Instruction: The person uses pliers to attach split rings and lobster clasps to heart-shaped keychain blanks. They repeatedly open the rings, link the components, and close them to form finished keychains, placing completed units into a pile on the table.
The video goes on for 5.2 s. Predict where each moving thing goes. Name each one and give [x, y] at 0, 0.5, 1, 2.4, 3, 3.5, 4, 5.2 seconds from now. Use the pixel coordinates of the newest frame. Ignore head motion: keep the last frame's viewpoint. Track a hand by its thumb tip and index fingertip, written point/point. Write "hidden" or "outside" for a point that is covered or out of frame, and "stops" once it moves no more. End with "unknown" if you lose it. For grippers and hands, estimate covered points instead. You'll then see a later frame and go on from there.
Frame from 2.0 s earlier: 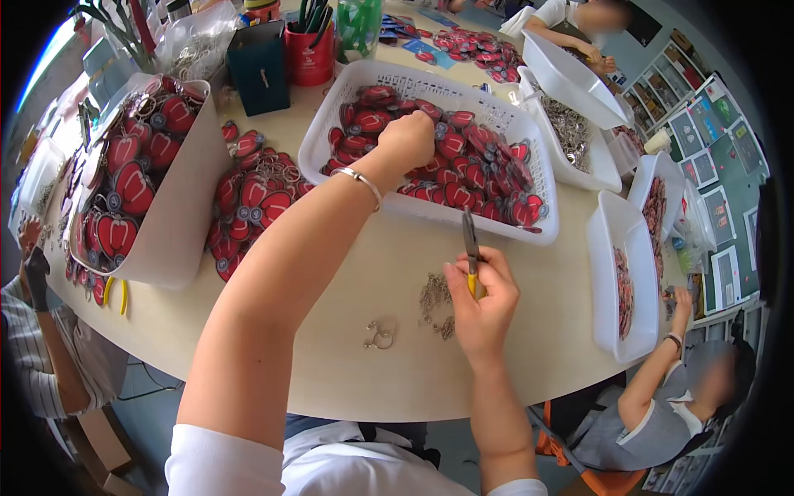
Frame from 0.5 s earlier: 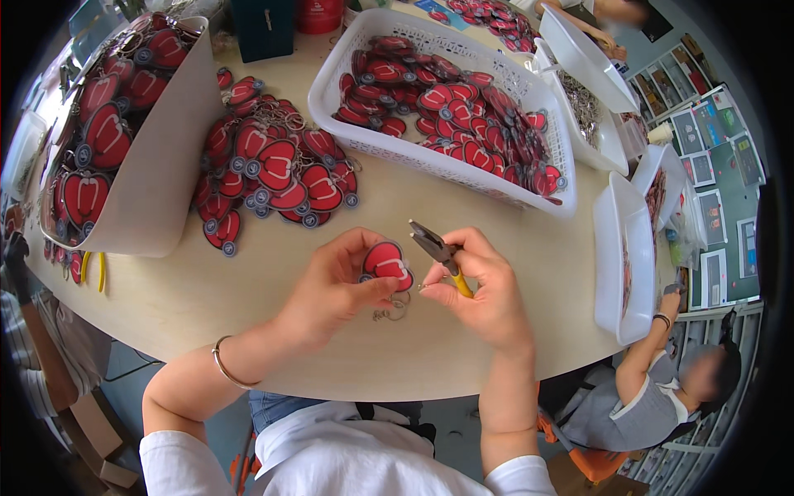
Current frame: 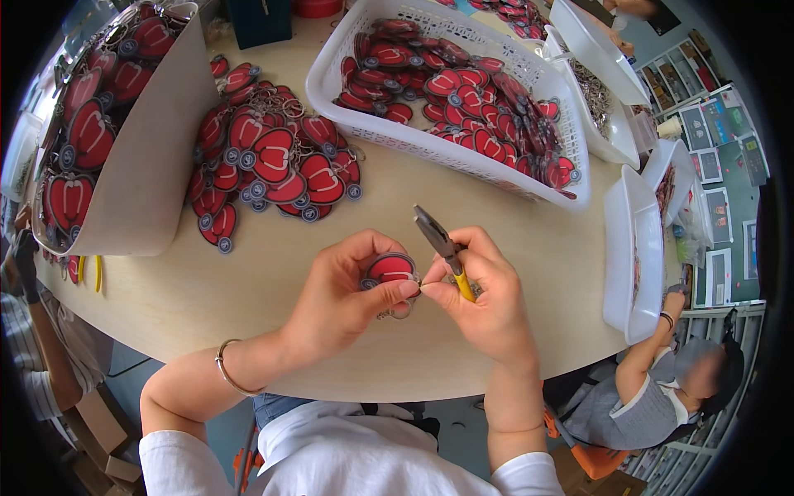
yellow-handled pliers: [448, 252] [452, 251] [446, 249] [459, 254] [461, 261] [462, 260] [465, 305] [433, 336]
red heart keychain blank: [390, 272] [397, 279] [398, 280] [394, 307] [399, 307] [397, 308] [366, 337] [343, 339]
metal key ring with chain: [397, 310] [397, 310] [397, 310] [423, 306] [429, 312] [429, 315] hidden hidden
left hand: [416, 285]/[405, 267] [409, 296]/[407, 278] [395, 286]/[399, 277] [397, 309]/[405, 299] [403, 314]/[409, 305] [408, 316]/[410, 306] [378, 320]/[381, 307] [354, 324]/[362, 304]
right hand: [422, 290]/[434, 279] [425, 289]/[433, 282] [418, 282]/[427, 278] [431, 302]/[439, 300] [431, 314]/[440, 309] [430, 316]/[438, 306] [418, 336]/[454, 319] [409, 347]/[452, 347]

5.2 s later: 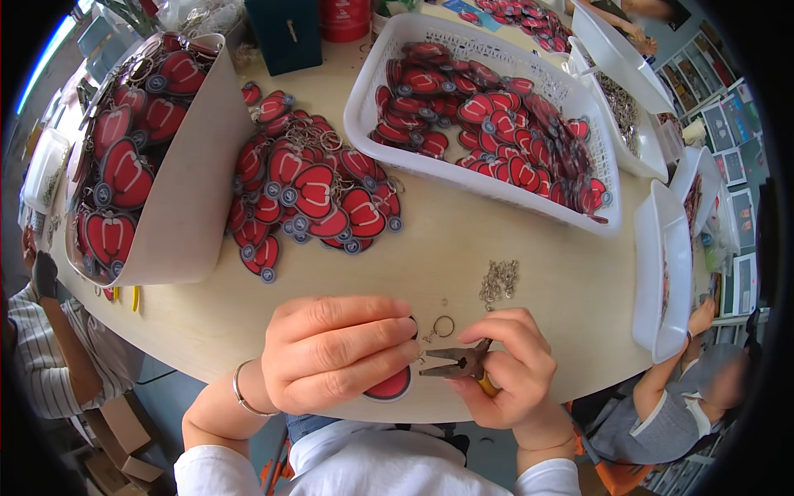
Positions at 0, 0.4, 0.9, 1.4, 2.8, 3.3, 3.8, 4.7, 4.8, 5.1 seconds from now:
yellow-handled pliers: [469, 363] [473, 362] [458, 367] [453, 367] [460, 370] [470, 361] stops
left hand: [397, 356]/[407, 342] [392, 352]/[408, 336] [398, 358]/[401, 335] [391, 365]/[399, 344] [386, 361]/[401, 356] [402, 386]/[406, 355] [406, 380]/[416, 367] [403, 360]/[410, 355] [402, 361]/[409, 355] [396, 365]/[408, 358]
right hand: [446, 373]/[486, 374] [460, 369]/[493, 371] [447, 375]/[476, 375] [436, 375]/[467, 379] [445, 376]/[480, 379] [448, 372]/[489, 370] stops

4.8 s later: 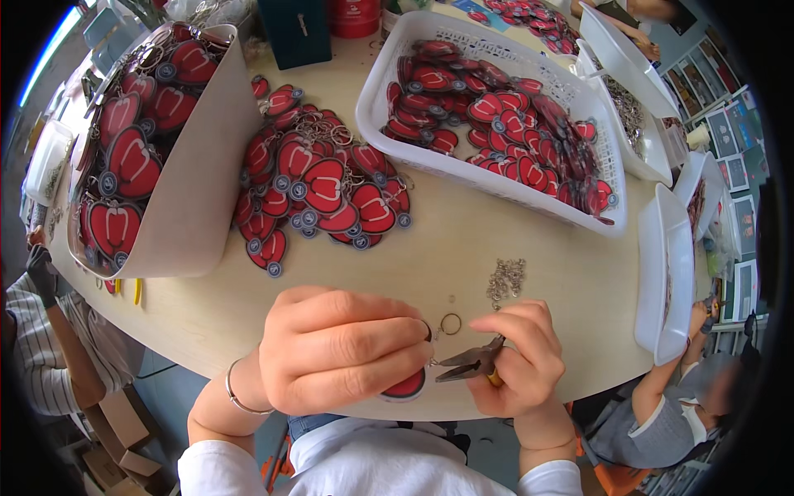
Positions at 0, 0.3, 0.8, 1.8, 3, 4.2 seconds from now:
yellow-handled pliers: [479, 361] [479, 361] [449, 305] [482, 268] [484, 284] [440, 310]
red heart keychain blank: [403, 377] [405, 381] hidden hidden [313, 268] [313, 268]
red heart keychain blank: hidden hidden hidden [496, 78] [434, 316] [343, 237]
left hand: [413, 358]/[421, 352] [407, 361]/[419, 354] [319, 192]/[318, 146] [487, 84]/[478, 68] [446, 326]/[447, 312] [369, 234]/[360, 228]
right hand: [461, 368]/[500, 366] [462, 368]/[499, 370] [455, 329]/[469, 322] [481, 287]/[491, 283] [464, 317]/[470, 312] [449, 328]/[456, 317]

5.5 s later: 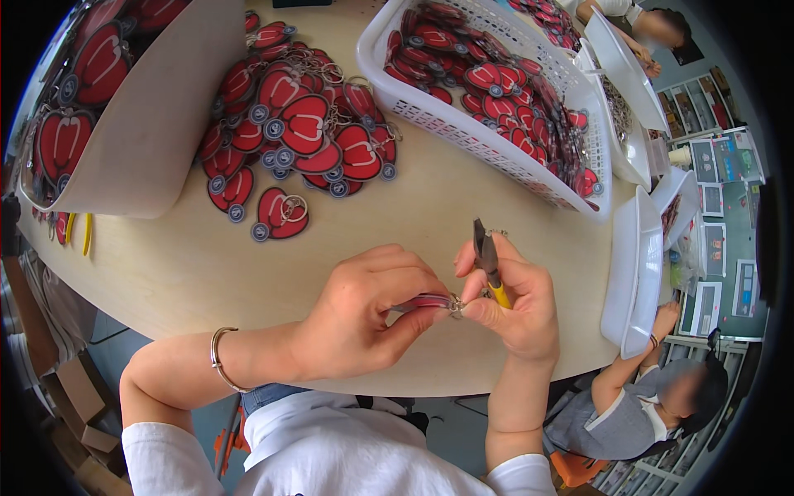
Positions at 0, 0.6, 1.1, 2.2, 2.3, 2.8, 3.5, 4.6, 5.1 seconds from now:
yellow-handled pliers: [490, 267] [505, 285] [462, 319] [444, 326] [444, 327] [449, 316] [449, 322] [458, 304] [453, 295]
red heart keychain blank: [422, 303] [426, 309] [385, 291] [375, 290] [374, 291] [373, 289] [377, 291] [379, 278] [375, 264]
metal key ring with chain: [455, 306] [442, 312] [415, 304] [401, 304] [402, 305] [398, 303] [402, 304] [406, 280] [401, 264]
left hand: [436, 316]/[441, 303] [401, 306]/[431, 295] [369, 304]/[399, 285] [367, 296]/[390, 290] [367, 297]/[389, 291] [357, 304]/[385, 289] [368, 297]/[391, 291] [357, 303]/[386, 278] [342, 304]/[391, 262]
right hand: [458, 317]/[463, 300] [464, 322]/[483, 307] [437, 330]/[477, 331] [431, 336]/[460, 336] [432, 338]/[461, 336] [439, 326]/[471, 325] [439, 326]/[472, 332] [449, 316]/[479, 317] [450, 311]/[476, 312]

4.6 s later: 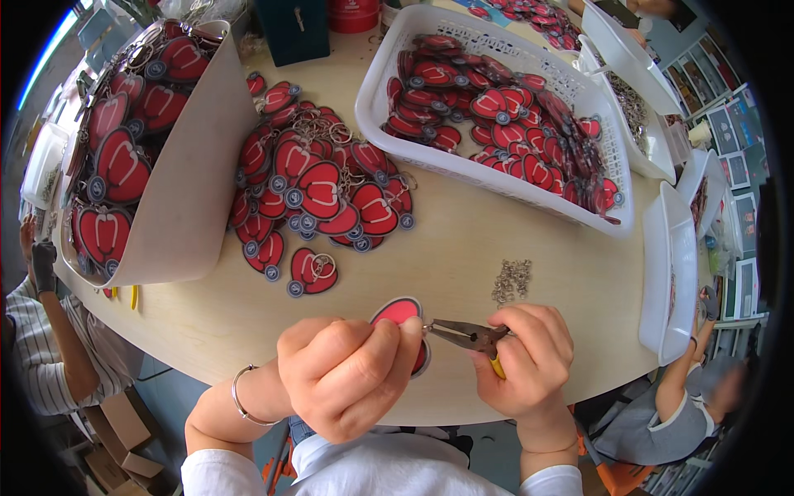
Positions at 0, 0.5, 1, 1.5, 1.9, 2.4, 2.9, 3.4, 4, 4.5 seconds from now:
yellow-handled pliers: [481, 340] [477, 332] [473, 331] [498, 310] [541, 269] [595, 263] [590, 262] [614, 293] [590, 282] [606, 274]
red heart keychain blank: [399, 329] [397, 315] [398, 312] [401, 311] hidden hidden hidden hidden hidden hidden
metal key ring with chain: [426, 327] [422, 311] [425, 298] [420, 305] hidden hidden hidden hidden hidden hidden
left hand: [383, 349]/[403, 331] [371, 350]/[408, 316] [384, 328]/[402, 317] [372, 324]/[404, 306] [358, 239]/[359, 226] [383, 103]/[400, 41] [493, 92]/[506, 59] [625, 135]/[639, 106] [610, 147]/[631, 156] [621, 124]/[634, 119]
right hand: [474, 351]/[501, 351] [476, 346]/[498, 346] [479, 350]/[495, 349] [470, 325]/[500, 335] [519, 288]/[508, 294] [585, 259]/[565, 271] [582, 258]/[564, 260] [604, 288]/[605, 295] [582, 279]/[592, 286] [595, 268]/[599, 277]

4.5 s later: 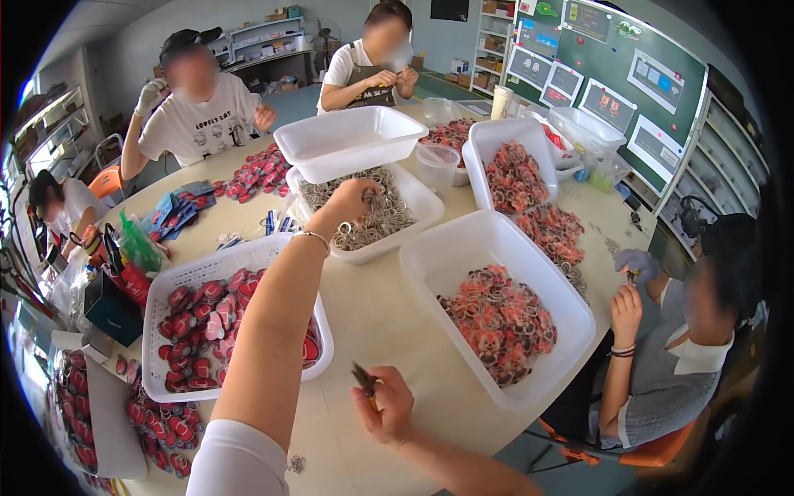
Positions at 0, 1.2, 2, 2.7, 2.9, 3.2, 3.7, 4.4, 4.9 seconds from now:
yellow-handled pliers: [368, 387] [374, 383] [246, 456] [221, 422] [235, 421] [267, 426] [299, 413] [329, 405] [369, 390]
bunch of metal key rings: [371, 198] [181, 292] outside [189, 493] [195, 489] [194, 487] [203, 485] [202, 495] [202, 495]
left hand: [363, 211]/[374, 193] [186, 299]/[191, 255] outside/[210, 489] outside/[231, 480] outside/[237, 474] [260, 494]/[245, 464] outside/[260, 471] [369, 440]/[333, 403] [256, 374]/[254, 369]
right hand: [346, 392]/[361, 394] [357, 387]/[368, 388] [246, 471]/[258, 475] [219, 422]/[221, 436] [231, 424]/[239, 440] [264, 432]/[272, 448] [289, 423]/[294, 421] [311, 408]/[320, 412] [348, 391]/[353, 391]

